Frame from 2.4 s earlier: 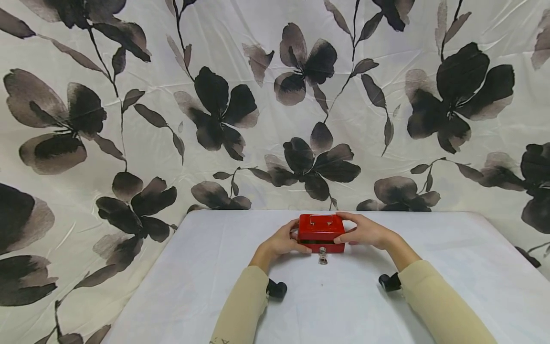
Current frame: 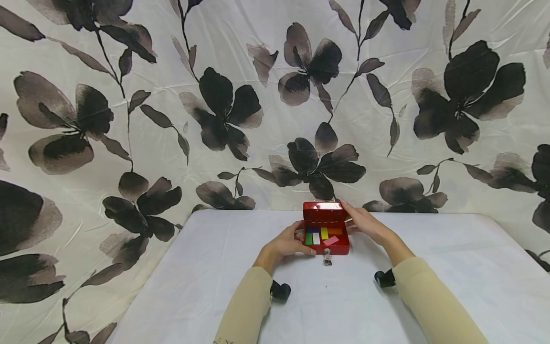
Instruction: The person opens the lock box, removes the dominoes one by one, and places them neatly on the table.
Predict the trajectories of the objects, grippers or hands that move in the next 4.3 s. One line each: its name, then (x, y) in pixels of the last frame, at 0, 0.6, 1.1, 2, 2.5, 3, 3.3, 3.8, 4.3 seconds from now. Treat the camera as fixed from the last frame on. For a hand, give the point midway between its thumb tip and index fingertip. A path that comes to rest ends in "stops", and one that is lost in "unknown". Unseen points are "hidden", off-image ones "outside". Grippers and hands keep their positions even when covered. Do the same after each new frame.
right hand: (331, 206) (330, 204) (331, 202) (332, 201) (334, 204) (334, 203) (335, 203) (337, 209) (334, 221)

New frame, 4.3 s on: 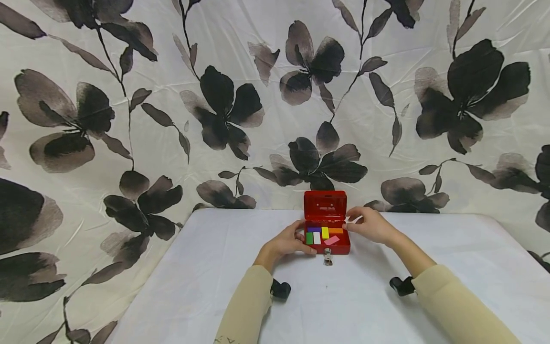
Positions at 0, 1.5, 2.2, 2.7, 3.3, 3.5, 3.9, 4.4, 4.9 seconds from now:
right hand: (335, 221) (322, 238) (322, 237) (325, 238) (325, 239) (325, 239) (324, 238) (324, 236) (327, 233)

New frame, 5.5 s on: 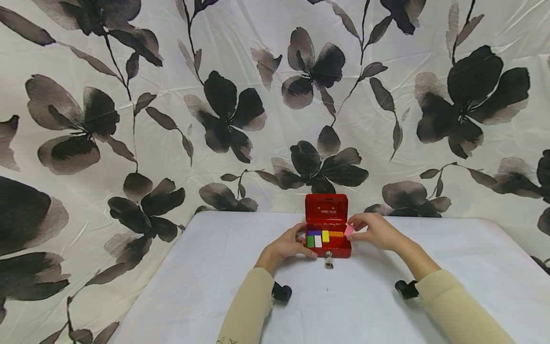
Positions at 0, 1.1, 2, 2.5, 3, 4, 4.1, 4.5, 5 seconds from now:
pink domino: (349, 230) (361, 229) (358, 231) stops
right hand: (339, 230) (351, 229) stops

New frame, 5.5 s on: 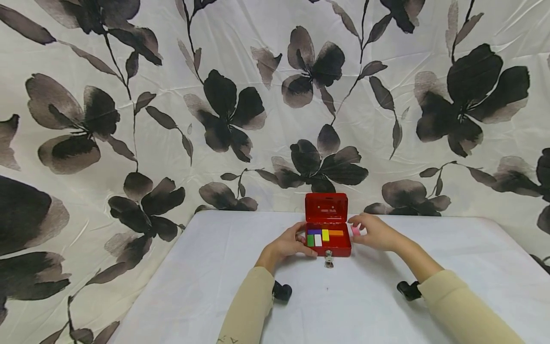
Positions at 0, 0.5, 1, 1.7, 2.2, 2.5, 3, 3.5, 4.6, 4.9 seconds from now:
right hand: (340, 230) (327, 232) (321, 233) (317, 236) (316, 238) (316, 239) (316, 239) (316, 240) (317, 233) (320, 232)

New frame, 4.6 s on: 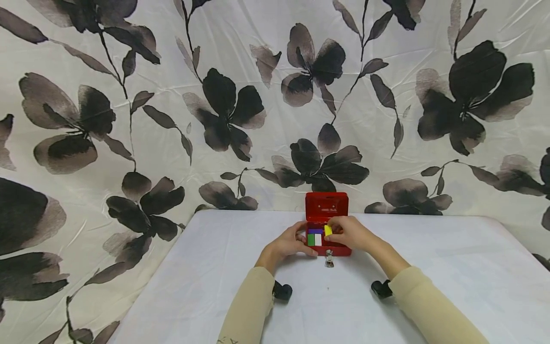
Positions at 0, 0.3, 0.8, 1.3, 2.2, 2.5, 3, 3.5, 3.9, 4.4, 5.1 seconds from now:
yellow domino: (328, 230) (331, 230) (336, 229) (344, 228) (365, 228) stops
right hand: (317, 232) (320, 231) (326, 231) (333, 229) (353, 231) stops

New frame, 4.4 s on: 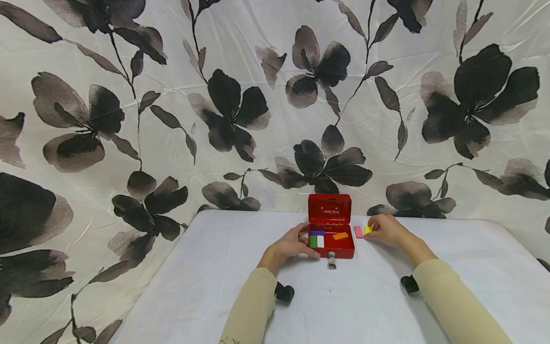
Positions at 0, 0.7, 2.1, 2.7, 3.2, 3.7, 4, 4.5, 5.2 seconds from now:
right hand: (357, 232) (356, 232) (361, 234) (353, 235) (342, 235) (333, 237) (331, 240) stops

